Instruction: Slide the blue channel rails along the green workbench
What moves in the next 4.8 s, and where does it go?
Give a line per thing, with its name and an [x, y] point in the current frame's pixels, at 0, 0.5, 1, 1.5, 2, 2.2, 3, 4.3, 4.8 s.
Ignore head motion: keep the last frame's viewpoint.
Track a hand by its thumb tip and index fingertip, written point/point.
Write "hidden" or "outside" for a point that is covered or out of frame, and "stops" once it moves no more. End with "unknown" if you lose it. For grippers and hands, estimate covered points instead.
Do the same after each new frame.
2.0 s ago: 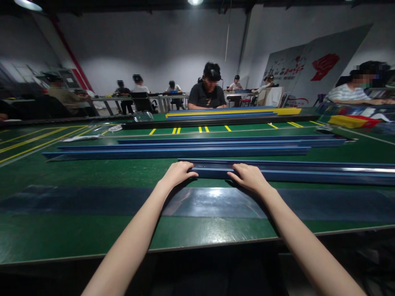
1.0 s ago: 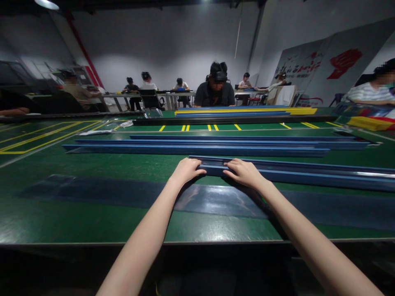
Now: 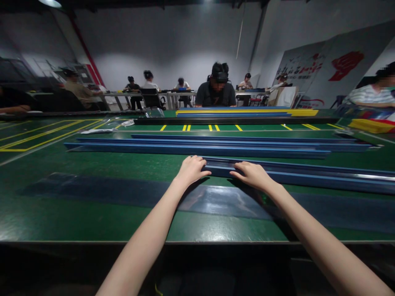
blue channel rail: [293, 174] [308, 175] [307, 174] [294, 175] [279, 174] [271, 173] [267, 171] [257, 168] [256, 167]
left hand: [210, 173]/[204, 168] [234, 174]/[229, 169] [226, 171]/[222, 169] [211, 170]/[209, 169] [197, 172]/[193, 169] [186, 173]/[181, 170] [197, 169]/[199, 169] [200, 157]/[198, 155] [202, 156]/[198, 157]
right hand: [231, 172]/[233, 170] [257, 172]/[257, 175] [241, 171]/[243, 174] [255, 174]/[253, 173] [240, 172]/[240, 174] [224, 171]/[225, 174] [247, 170]/[245, 170] [241, 166]/[241, 168] [240, 167]/[240, 168]

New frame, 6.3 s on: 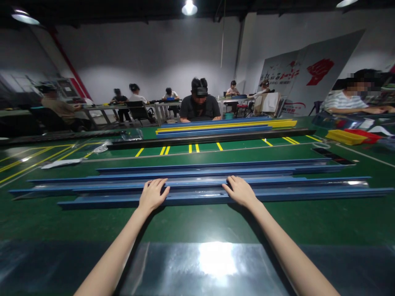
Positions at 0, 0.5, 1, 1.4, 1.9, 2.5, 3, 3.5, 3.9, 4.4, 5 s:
blue channel rail: [219, 194] [219, 188] [216, 180] [216, 178] [212, 181] stops
blue channel rail: [216, 167] [216, 167] [216, 167] [216, 167] [216, 167] [213, 159] [212, 160] [206, 147] [205, 165] [197, 192] [197, 208]
left hand: [168, 187]/[168, 181] [167, 182]/[167, 180] [167, 176]/[167, 175] [169, 175]/[169, 174] [191, 162]/[190, 156] [197, 159]/[194, 156] [195, 154]/[190, 160] [194, 141]/[189, 143] [187, 158]/[183, 159] [175, 184]/[172, 182] [163, 200]/[164, 194]
right hand: [223, 184]/[227, 184] [222, 179]/[225, 180] [219, 173]/[222, 174] [218, 172]/[221, 173] [211, 162]/[212, 157] [208, 159]/[211, 158] [208, 157]/[216, 159] [212, 147]/[220, 144] [209, 163]/[220, 161] [200, 190]/[213, 184] [187, 210]/[202, 197]

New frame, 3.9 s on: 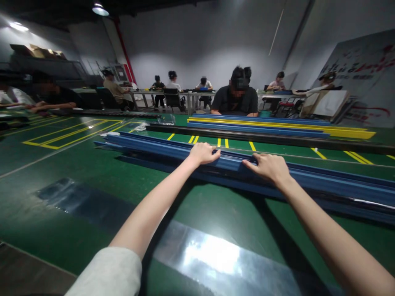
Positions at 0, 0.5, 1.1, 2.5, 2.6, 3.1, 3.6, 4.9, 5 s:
blue channel rail: [238, 163] [224, 198] [220, 216] [206, 218] [200, 215] [199, 218] [200, 220] [177, 218] [176, 219]
left hand: [219, 151]/[214, 151] [204, 174]/[200, 171] [189, 186]/[189, 181] [219, 196]/[216, 195] [213, 193]/[210, 193] [210, 192]/[207, 192] [211, 192]/[207, 191] [251, 210]/[242, 203] [249, 209]/[241, 203]
right hand: [243, 162]/[255, 162] [229, 188]/[243, 185] [211, 203]/[227, 194] [263, 224]/[265, 202] [266, 226]/[271, 205] [275, 230]/[283, 211] [276, 229]/[283, 212] [264, 230]/[263, 212] [268, 232]/[265, 214]

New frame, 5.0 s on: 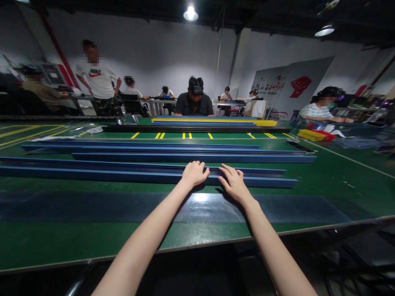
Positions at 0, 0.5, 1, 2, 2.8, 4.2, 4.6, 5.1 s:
blue channel rail: [148, 173] [132, 173] [130, 172] [121, 173] [117, 173] [125, 173] stops
clear plastic film strip: [193, 207] [193, 207] [193, 207] [193, 207] [193, 207] [188, 206] [189, 204] [190, 185]
left hand: [207, 168]/[202, 168] [180, 159]/[179, 166] [182, 157]/[179, 165] [198, 163]/[195, 170] [202, 169]/[198, 175] [196, 202]/[195, 195] [197, 196]/[196, 193] [200, 173]/[197, 174]
right hand: [220, 177]/[218, 169] [230, 175]/[227, 167] [229, 176]/[232, 168] [213, 179]/[218, 169] [217, 178]/[222, 169] [219, 178]/[222, 169] [219, 178]/[222, 169] [226, 172]/[225, 166]

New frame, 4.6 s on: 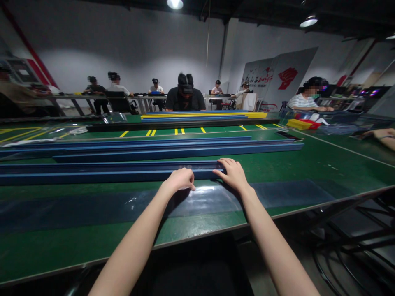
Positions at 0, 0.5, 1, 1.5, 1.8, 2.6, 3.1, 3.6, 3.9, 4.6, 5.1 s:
clear plastic film strip: [185, 199] [185, 179] [184, 171] [184, 171] [184, 171] [184, 170] [184, 170] [183, 169] [182, 169] [179, 170] [176, 170]
left hand: [193, 190]/[192, 187] [195, 167]/[192, 168] [194, 162]/[193, 162] [195, 164]/[194, 164] [194, 163]/[193, 167] [197, 167]/[195, 166] [202, 168]/[200, 165] [201, 168]/[199, 164] [201, 168]/[199, 164] [198, 166]/[197, 164] [204, 169]/[203, 164]
right hand: [214, 170]/[216, 162] [221, 163]/[219, 158] [208, 172]/[204, 163] [210, 170]/[206, 162] [220, 166]/[215, 161] [236, 165]/[231, 160] [216, 165]/[213, 163] [226, 161]/[228, 164] [227, 160]/[227, 165] [225, 161]/[225, 168] [223, 162]/[223, 168]

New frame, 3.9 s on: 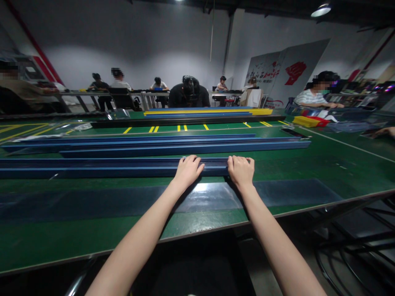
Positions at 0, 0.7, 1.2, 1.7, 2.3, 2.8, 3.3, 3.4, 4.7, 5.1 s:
clear plastic film strip: [185, 166] [182, 166] [179, 166] [175, 167] [173, 167] [170, 167] [167, 166] [167, 166] [161, 167] [158, 167]
left hand: [203, 165]/[201, 161] [201, 163]/[200, 161] [207, 166]/[205, 161] [205, 164]/[202, 162] [205, 164]/[201, 161] [208, 164]/[202, 163] [205, 164]/[202, 163] [205, 166]/[204, 163] [197, 158]/[193, 162] [202, 160]/[199, 159]
right hand: [230, 158]/[230, 163] [228, 159]/[228, 165] [226, 159]/[226, 165] [231, 157]/[230, 162] [221, 161]/[221, 163] [228, 158]/[227, 162] [218, 164]/[219, 164] [217, 165]/[217, 163] [230, 158]/[230, 164] [218, 165]/[219, 163]

